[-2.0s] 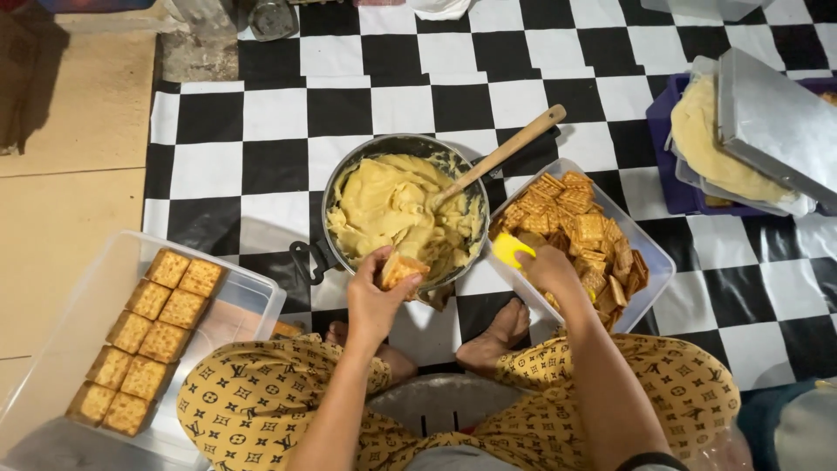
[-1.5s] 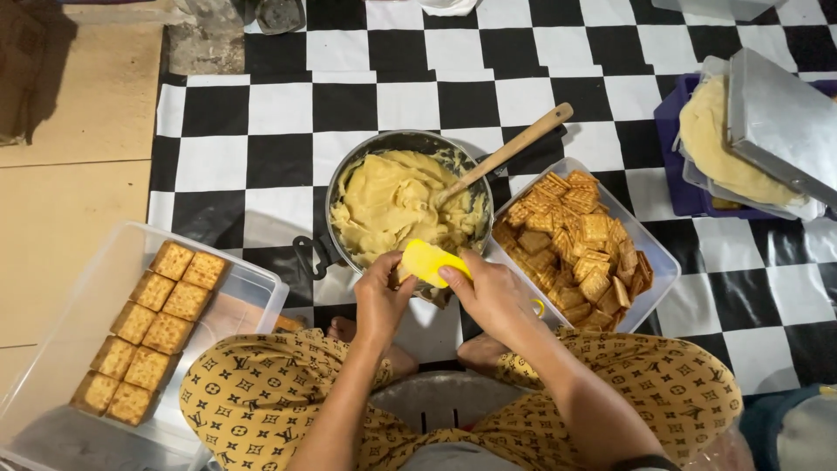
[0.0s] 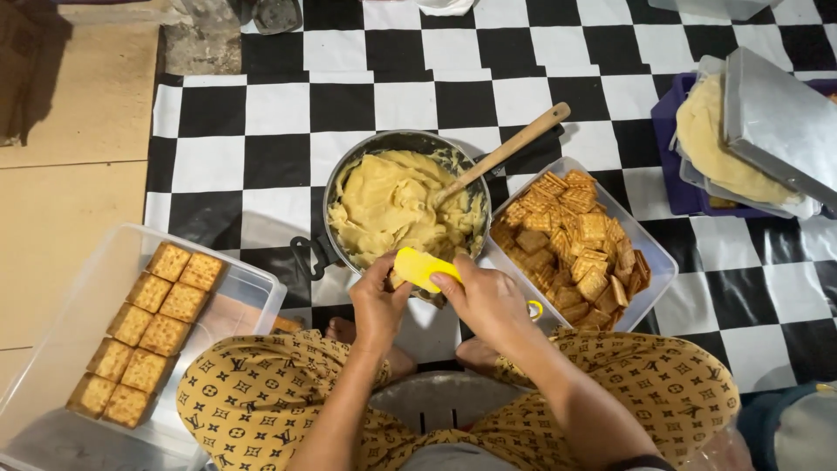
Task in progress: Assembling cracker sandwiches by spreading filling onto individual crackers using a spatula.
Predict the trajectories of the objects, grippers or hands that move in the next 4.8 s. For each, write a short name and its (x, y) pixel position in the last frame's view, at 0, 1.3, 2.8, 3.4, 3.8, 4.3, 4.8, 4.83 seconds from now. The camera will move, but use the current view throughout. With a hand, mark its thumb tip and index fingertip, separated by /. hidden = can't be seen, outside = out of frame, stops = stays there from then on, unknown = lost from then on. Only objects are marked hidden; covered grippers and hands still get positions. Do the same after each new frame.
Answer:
yellow spatula: (435, 273) (464, 248) (479, 243) (456, 258) (446, 264) (448, 264) (487, 239) (486, 239)
left hand: (414, 280)/(401, 256) (417, 277)/(403, 260) (418, 275)/(406, 258) (420, 277)/(397, 257) (416, 278)/(403, 257) (415, 277)/(405, 257) (395, 270)/(381, 259) (397, 270)/(381, 256)
right hand: (437, 278)/(456, 271) (459, 253)/(472, 257) (475, 246)/(487, 258) (454, 259)/(472, 274) (446, 266)/(462, 274) (449, 267)/(465, 272) (486, 240)/(498, 251) (486, 241)/(496, 252)

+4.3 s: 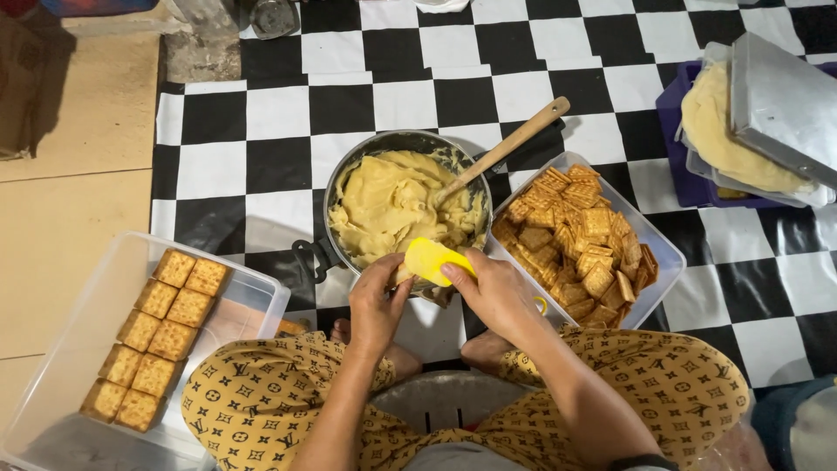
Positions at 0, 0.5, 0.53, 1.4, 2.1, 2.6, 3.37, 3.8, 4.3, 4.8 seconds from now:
yellow spatula: (446, 264) (489, 237) (489, 237) (472, 243) (422, 278) (482, 236) (440, 263) (444, 261) (471, 242) (434, 286)
filled cracker sandwich: (403, 275) (390, 270) (389, 270) (383, 279) (381, 282) (377, 271) (387, 276) (393, 277) (223, 341) (347, 313)
left hand: (414, 278)/(403, 259) (392, 272)/(378, 262) (394, 272)/(378, 259) (402, 282)/(380, 269) (395, 277)/(380, 261) (393, 273)/(371, 262) (401, 280)/(388, 262) (404, 282)/(396, 265) (236, 343)/(209, 316) (369, 318)/(343, 292)
right hand: (446, 268)/(464, 272) (488, 238)/(501, 249) (488, 239)/(500, 250) (472, 247)/(485, 268) (425, 289)/(449, 288) (481, 238)/(494, 244) (438, 269)/(454, 273) (442, 268)/(459, 271) (476, 248)/(486, 258) (435, 296)/(454, 304)

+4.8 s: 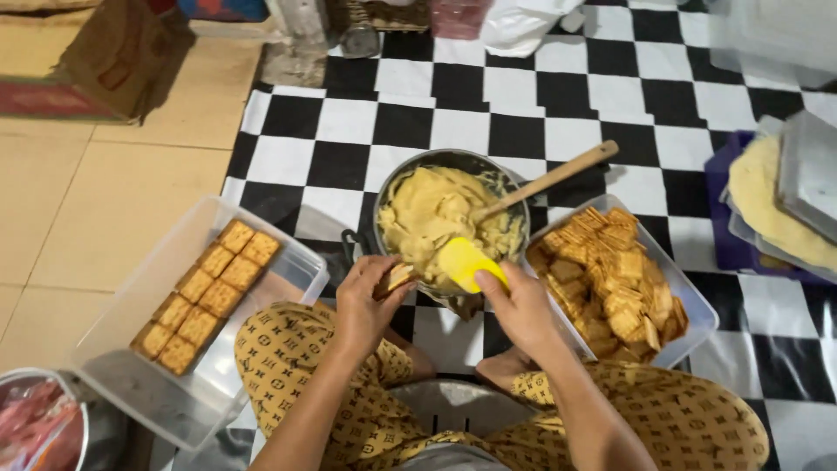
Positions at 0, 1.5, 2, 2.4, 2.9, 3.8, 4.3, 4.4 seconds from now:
yellow spatula: (477, 270) (505, 246) (480, 253) (321, 220) (318, 221) (604, 241) (604, 229) (606, 229)
filled cracker sandwich: (396, 279) (190, 330) (260, 270) (281, 256) (289, 244) (303, 245) stops
left hand: (416, 285)/(399, 257) (182, 330)/(187, 333) (251, 274)/(253, 276) (271, 255)/(271, 266) (281, 251)/(278, 255) (300, 217)/(298, 198) (420, 238)/(423, 227) (439, 236)/(441, 227)
right hand: (477, 277)/(492, 291) (506, 253)/(529, 261) (481, 259)/(503, 269) (316, 215)/(325, 224) (318, 216)/(322, 228) (593, 257)/(605, 256) (593, 241)/(613, 244) (596, 243)/(615, 245)

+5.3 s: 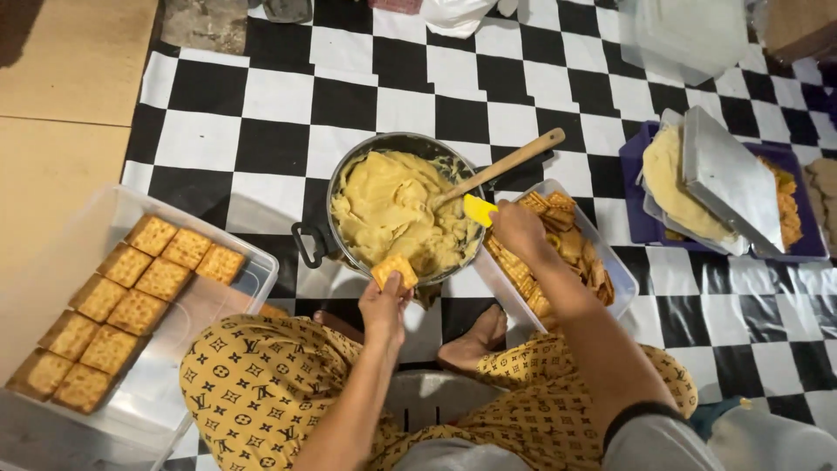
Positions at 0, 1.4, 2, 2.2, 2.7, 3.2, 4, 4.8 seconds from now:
yellow spatula: (485, 213) (443, 280) (430, 270) (422, 279) (458, 277) (441, 252) (411, 277) (412, 257)
square golden cracker: (394, 273) (354, 257) (400, 269) (395, 278) (399, 280) (330, 257) (333, 252) (380, 266)
left hand: (393, 274)/(389, 273) (348, 262)/(344, 259) (371, 264)/(386, 258) (369, 267)/(385, 264) (374, 265)/(392, 265) (300, 257)/(320, 246) (302, 252)/(319, 241) (354, 258)/(370, 252)
right hand: (491, 215)/(503, 215) (435, 268)/(442, 280) (436, 275)/(432, 272) (443, 282)/(431, 270) (474, 278)/(466, 270) (450, 252)/(455, 255) (404, 271)/(411, 281) (425, 261)/(414, 249)

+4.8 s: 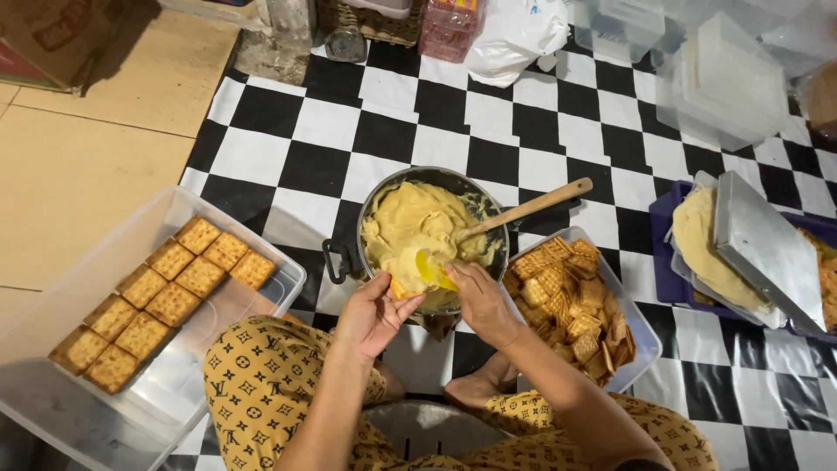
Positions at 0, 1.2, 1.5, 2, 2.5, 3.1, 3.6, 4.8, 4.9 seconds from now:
yellow spatula: (441, 275) (462, 288) stops
square golden cracker: (405, 283) (408, 275) (414, 272) (419, 279) (428, 292) (440, 304) (439, 309) stops
square golden cracker: hidden hidden hidden (551, 284) (498, 282) (443, 295) (442, 302) (438, 306) (436, 305)
left hand: (383, 272)/(398, 269) (387, 274)/(395, 261) (391, 273)/(402, 260) (368, 262)/(396, 270) (376, 271)/(409, 280) (451, 314)/(424, 287) (449, 313)/(426, 292) (450, 317)/(425, 288) (451, 320)/(424, 287)
right hand: (452, 281)/(443, 268) (558, 297)/(552, 297) (512, 297)/(513, 299) (543, 280)/(550, 280) (512, 287)/(513, 253) (456, 309)/(463, 297) (447, 313)/(457, 292) (441, 322)/(449, 300) (440, 323)/(450, 301)

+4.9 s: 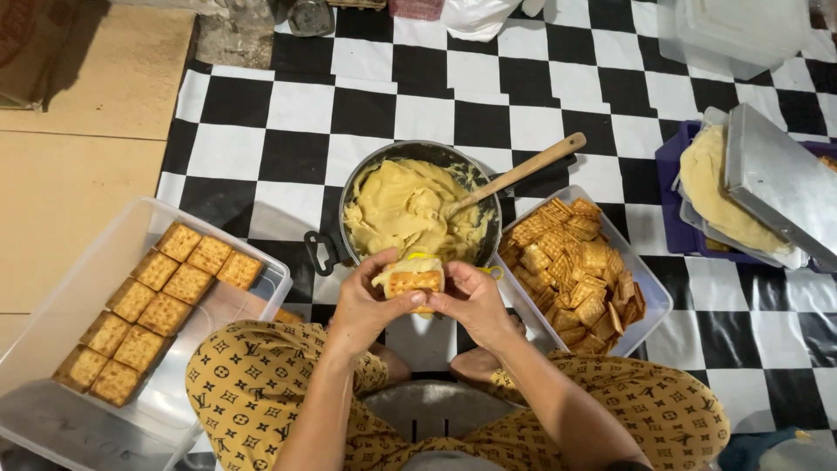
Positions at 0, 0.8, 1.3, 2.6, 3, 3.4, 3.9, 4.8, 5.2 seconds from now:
yellow spatula: (429, 256) (441, 260) (453, 267) (457, 262) (457, 263) (447, 269) (456, 257) (488, 256) (435, 276)
square golden cracker: (413, 290) (388, 280) (398, 273) (407, 273) (409, 269) (405, 271) (411, 270) (406, 271) (399, 282)
square golden cracker: (415, 283) (392, 274) (404, 277) (413, 277) (415, 273) (410, 275) (416, 274) (410, 277) (402, 285)
left hand: (427, 297)/(402, 264) (405, 272)/(387, 270) (409, 283)/(394, 262) (414, 284)/(406, 263) (415, 283)/(402, 259) (416, 279)/(403, 263) stops
right hand: (421, 300)/(430, 276) (452, 265)/(452, 257) (452, 274)/(459, 276) (457, 270)/(472, 275) (455, 269)/(467, 277) (448, 273)/(460, 283) (456, 263)/(469, 270) (485, 263)/(500, 266) (437, 281)/(458, 280)

